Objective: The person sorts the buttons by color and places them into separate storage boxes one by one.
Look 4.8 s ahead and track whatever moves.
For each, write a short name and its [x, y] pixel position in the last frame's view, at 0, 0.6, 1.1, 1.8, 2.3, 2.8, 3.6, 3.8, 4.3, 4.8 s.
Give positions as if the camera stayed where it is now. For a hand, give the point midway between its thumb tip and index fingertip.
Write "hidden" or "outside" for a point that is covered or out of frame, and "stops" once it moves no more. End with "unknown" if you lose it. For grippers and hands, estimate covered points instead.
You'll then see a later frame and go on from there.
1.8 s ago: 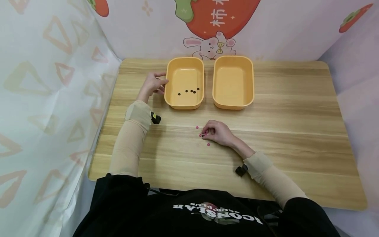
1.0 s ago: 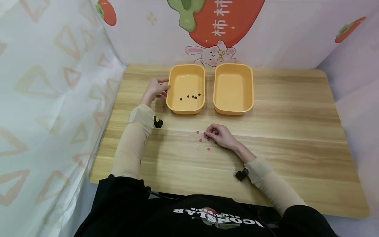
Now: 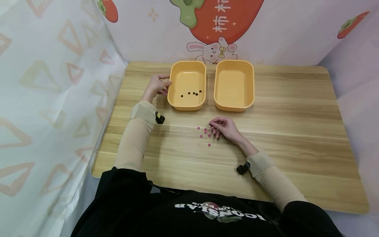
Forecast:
small black button: [210, 124] [210, 126] [209, 127] [209, 129] [210, 128] [212, 109] [197, 92] [193, 90] [188, 91] [189, 101]
right hand: [210, 125] [210, 126] [210, 127] [209, 130] [209, 129] [211, 111] [196, 92] [192, 90] [187, 90] [186, 92]

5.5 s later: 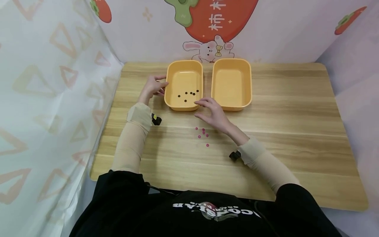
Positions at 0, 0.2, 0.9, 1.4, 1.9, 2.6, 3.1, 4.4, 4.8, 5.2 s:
small pink button: [197, 128] [197, 128] [197, 128] [197, 128] [199, 127] [203, 122] [210, 123] [229, 96] [230, 83] [228, 79]
right hand: [195, 109] [198, 117] [196, 127] [196, 128] [198, 126] [203, 123] [209, 123] [228, 95] [228, 82] [226, 77]

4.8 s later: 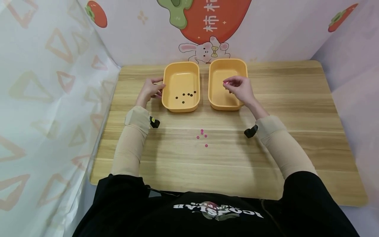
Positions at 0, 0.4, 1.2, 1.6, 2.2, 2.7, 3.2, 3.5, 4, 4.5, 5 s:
small pink button: [226, 83] [224, 79] [220, 89] stops
right hand: [224, 82] [222, 78] [221, 82] [220, 84] [213, 95] [209, 106] [204, 121] [203, 126] [201, 129] [202, 132] [204, 133]

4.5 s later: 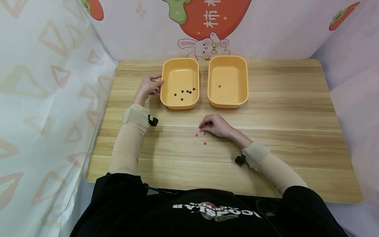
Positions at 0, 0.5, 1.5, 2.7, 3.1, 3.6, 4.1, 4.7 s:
small pink button: [201, 128] [203, 129] [205, 127] [222, 120] [230, 115] [235, 104] [234, 89] [229, 80]
right hand: [201, 129] [203, 131] [204, 128] [221, 120] [229, 115] [233, 104] [233, 89] [228, 80]

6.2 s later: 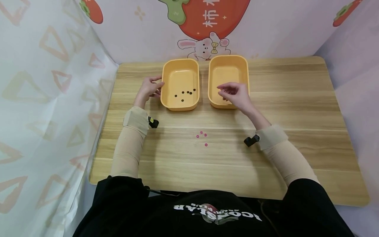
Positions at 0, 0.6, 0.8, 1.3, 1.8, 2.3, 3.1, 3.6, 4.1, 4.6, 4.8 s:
small pink button: [201, 132] [201, 132] [201, 132] [201, 131] [202, 132] [203, 128] [214, 125] [228, 115] [239, 93] [237, 76] [234, 74]
right hand: [219, 90] [208, 112] [205, 120] [201, 133] [202, 134] [202, 130] [213, 126] [227, 116] [237, 93] [235, 75] [233, 74]

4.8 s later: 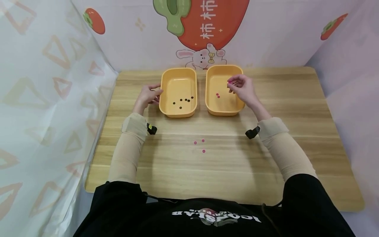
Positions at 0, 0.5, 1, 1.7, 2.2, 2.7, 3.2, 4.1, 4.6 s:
small pink button: [230, 82] [222, 96] stops
right hand: [229, 82] [226, 84] [219, 93] [206, 129] [203, 144] [203, 146] [198, 147] [202, 143] [204, 139]

